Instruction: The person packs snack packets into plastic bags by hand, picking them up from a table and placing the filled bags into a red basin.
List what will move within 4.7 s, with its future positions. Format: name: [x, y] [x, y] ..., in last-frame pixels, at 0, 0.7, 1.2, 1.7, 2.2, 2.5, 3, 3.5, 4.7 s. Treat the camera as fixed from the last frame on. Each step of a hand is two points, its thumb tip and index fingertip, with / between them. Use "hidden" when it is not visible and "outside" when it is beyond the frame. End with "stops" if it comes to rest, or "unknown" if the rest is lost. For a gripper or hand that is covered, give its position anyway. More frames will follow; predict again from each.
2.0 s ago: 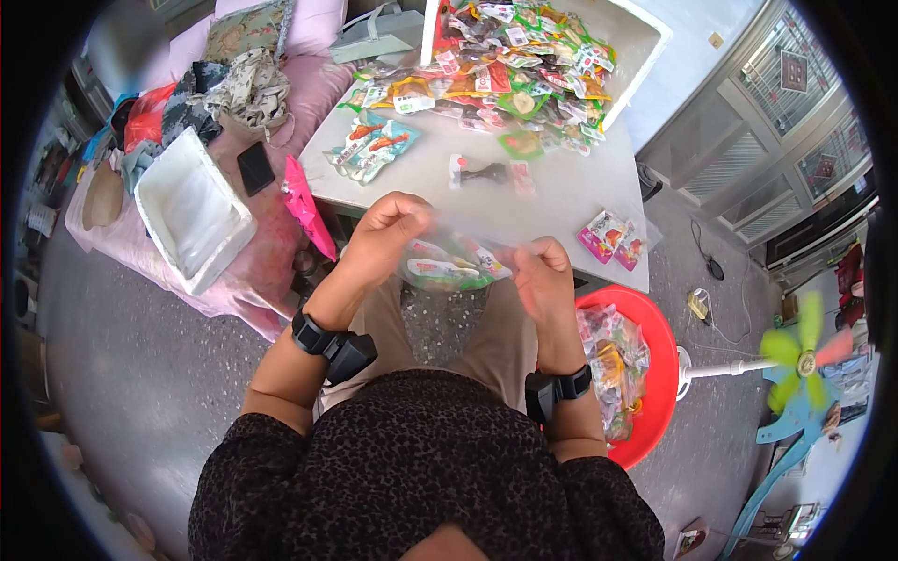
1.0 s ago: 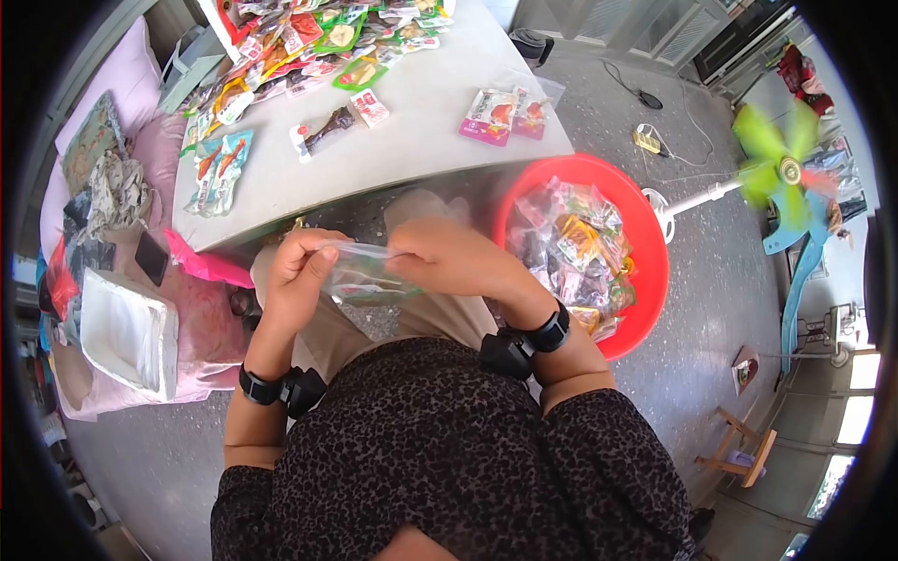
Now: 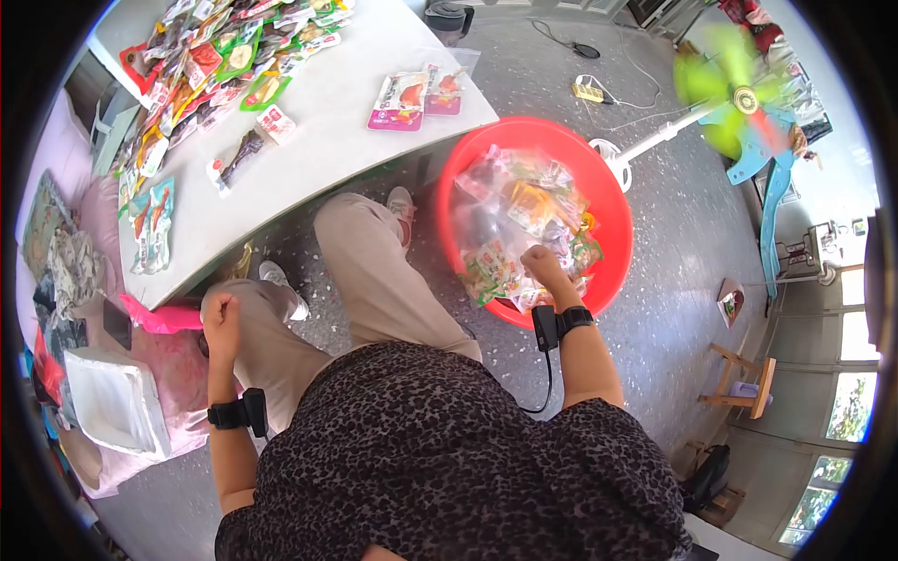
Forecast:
clear plastic bag filled with snacks: [497, 271] [557, 288] hidden hidden hidden hidden hidden hidden hidden
bunch of assorted snack packets: [224, 67] [224, 67] [224, 67] [224, 67] [224, 67] [225, 56] [235, 59] [231, 64] [254, 105]
left hand: [233, 300]/[233, 302] [237, 299]/[236, 301] [209, 299]/[207, 299] [126, 228]/[123, 227] [139, 109]/[138, 115] [154, 83]/[150, 78] [168, 71]/[172, 78] [179, 76]/[183, 86] [186, 75]/[179, 82]
right hand: [522, 258]/[524, 262] [588, 283]/[590, 281] [488, 164]/[488, 161] [354, 38]/[364, 38] outside outside outside [277, 16]/[289, 12] [285, 14]/[303, 7]

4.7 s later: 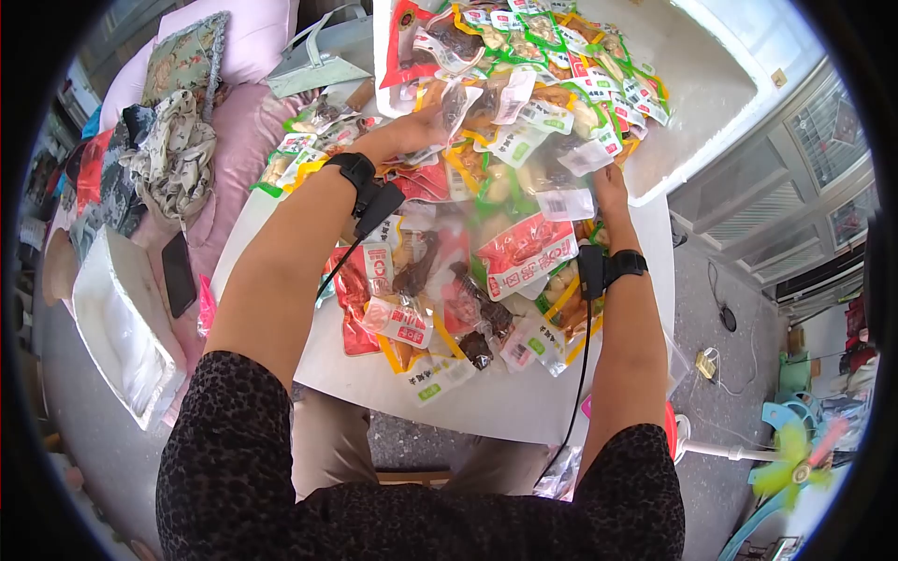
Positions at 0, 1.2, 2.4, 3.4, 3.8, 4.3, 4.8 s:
bunch of assorted snack packets: [491, 231] [441, 250] [448, 303] stops
yellow-edged snack packet: [558, 317] [558, 317] [552, 387] [548, 376] [553, 384] stops
left hand: [459, 130]/[437, 115] [272, 186]/[281, 163] [268, 189]/[268, 173] [289, 310]/[292, 295] [376, 425]/[386, 413] [183, 416]/[167, 401] [142, 370]/[138, 362]
right hand: [592, 164]/[604, 164] [609, 241]/[618, 240] [578, 365]/[580, 348] [526, 395]/[538, 383] [454, 444]/[465, 428] [480, 479]/[490, 469] [490, 473]/[498, 465]

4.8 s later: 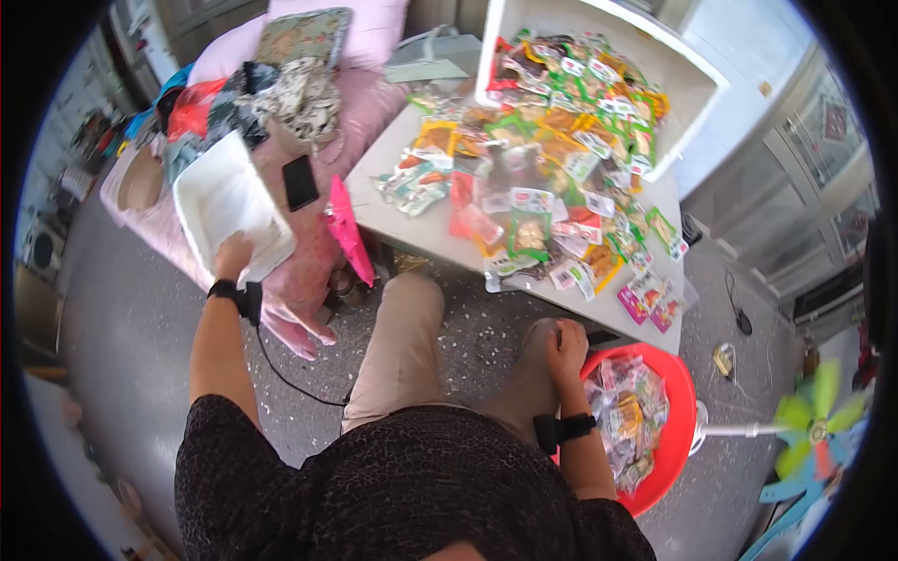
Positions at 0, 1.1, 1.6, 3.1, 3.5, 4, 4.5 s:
clear plastic zip bag: hidden [458, 265] [481, 278] [449, 247] stops
left hand: [247, 239]/[242, 237] [427, 237]/[433, 241] [420, 231]/[429, 237] [472, 290]/[463, 281] [465, 290]/[457, 286] [473, 288]/[466, 276] [473, 283]/[469, 283]
right hand: [553, 335]/[560, 325] [521, 312]/[513, 297] [535, 301]/[532, 301] [477, 276]/[469, 283] [468, 280]/[464, 286] [479, 271]/[475, 279] [480, 274]/[476, 281]

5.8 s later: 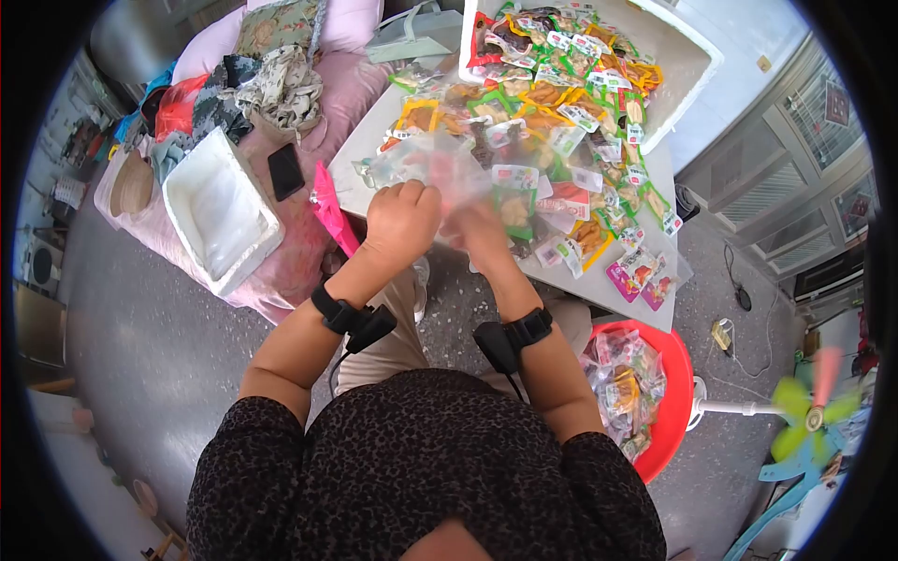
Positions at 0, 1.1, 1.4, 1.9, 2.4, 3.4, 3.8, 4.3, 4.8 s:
clear plastic zip bag: [428, 175] [407, 200] [410, 201] [408, 206] [407, 201] [419, 201] [420, 204] [417, 208] [405, 214]
green snack packet with white label: [514, 201] [515, 202] [511, 208] [501, 221] [492, 216] [444, 204] [445, 206] [418, 211] [396, 211]
left hand: [431, 204]/[430, 197] [456, 223]/[450, 222] [458, 223]/[453, 224] [455, 217]/[450, 219] [450, 219]/[443, 218] [462, 228]/[454, 227] [452, 235]/[443, 227] [450, 238]/[445, 236] [430, 226]/[427, 225]
right hand: [458, 214]/[451, 216] [538, 187]/[536, 182] [542, 213]/[540, 207] [527, 227]/[526, 222] [520, 225]/[520, 218] [467, 218]/[458, 215] [460, 223]/[453, 218] [447, 234]/[443, 229] [503, 233]/[502, 218]

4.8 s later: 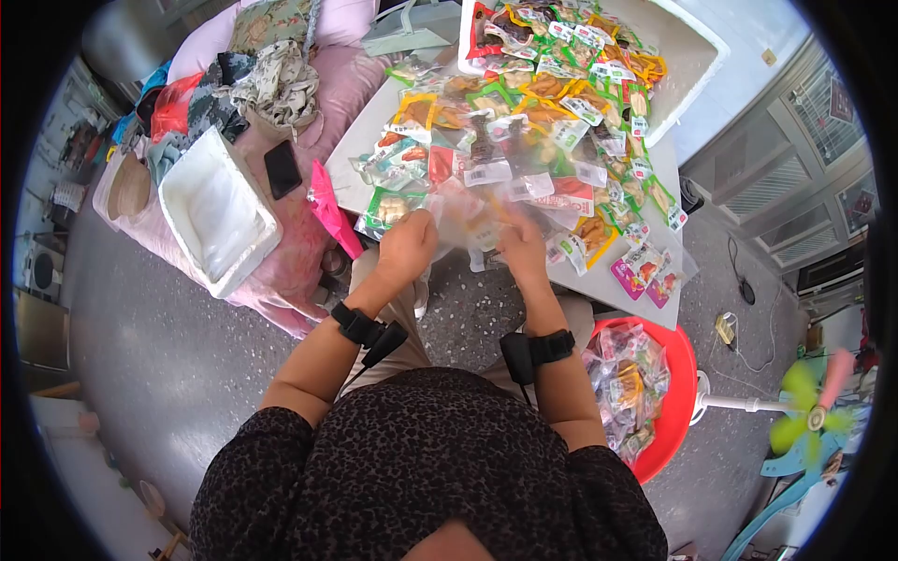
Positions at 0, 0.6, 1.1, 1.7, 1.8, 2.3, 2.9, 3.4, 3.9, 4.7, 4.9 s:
green snack packet with white label: hidden [563, 137] [563, 137] [559, 139] [560, 139] [552, 213] [538, 225] [538, 237] [498, 213] [481, 217] [457, 215]
left hand: [430, 225]/[427, 224] [445, 235]/[443, 233] [451, 233]/[447, 231] [455, 230]/[452, 229] [454, 230]/[452, 228] [458, 234]/[453, 233] [461, 241]/[455, 242] [462, 232]/[457, 232] [455, 218]/[451, 218] [469, 227]/[462, 220] [474, 233]/[468, 227]
right hand: [505, 230]/[504, 215] [540, 215]/[541, 209] [558, 172]/[557, 166] [548, 166]/[550, 160] [555, 162]/[560, 155] [573, 224]/[578, 219] [549, 216]/[567, 204] [557, 220]/[556, 210] [529, 218]/[530, 202] [494, 228]/[497, 212] [473, 234]/[473, 213]

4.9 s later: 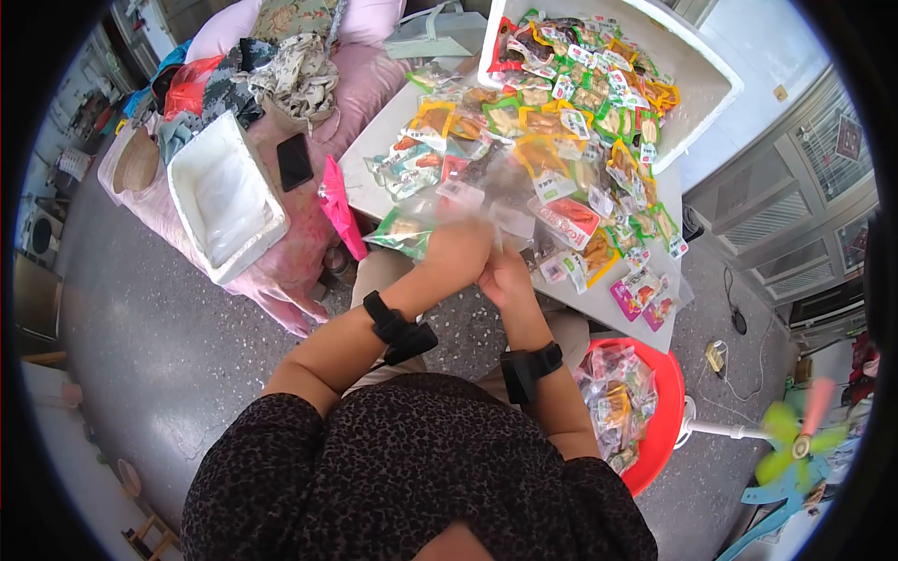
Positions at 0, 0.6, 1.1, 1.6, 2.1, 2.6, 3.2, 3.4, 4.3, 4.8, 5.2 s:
clear plastic zip bag: [424, 226] [433, 236] [434, 203] [463, 205] [476, 206] [473, 202] [471, 202] [470, 203] [467, 206] stops
green snack packet with white label: [406, 229] [415, 247] [418, 214] [448, 208] [453, 208] [450, 205] [450, 204] [448, 206] hidden hidden hidden
green snack packet with white label: [470, 224] [444, 227] [443, 192] [457, 197] [465, 197] [465, 194] [463, 194] [461, 196] [455, 199] stops
green packet of pale round snacks: hidden hidden hidden hidden hidden [631, 237] [631, 237] [631, 237] [630, 231] [579, 252] [521, 261]
left hand: [484, 244]/[479, 238] [484, 254]/[477, 252] [495, 225]/[488, 221] [497, 223]/[494, 219] [492, 232]/[488, 230] [490, 233]/[485, 233] [489, 234]/[484, 233] [489, 234]/[483, 233] [486, 238]/[482, 238] [504, 227]/[499, 224] [501, 238]/[528, 212]
right hand: [483, 245]/[485, 224] [472, 244]/[471, 225] [484, 200]/[475, 198] [489, 214]/[482, 216] [622, 216]/[620, 212] [647, 222]/[652, 232] [662, 230]/[665, 231] [663, 233]/[666, 234] [642, 241]/[648, 235] [610, 229]/[608, 220] [536, 230]/[534, 216]

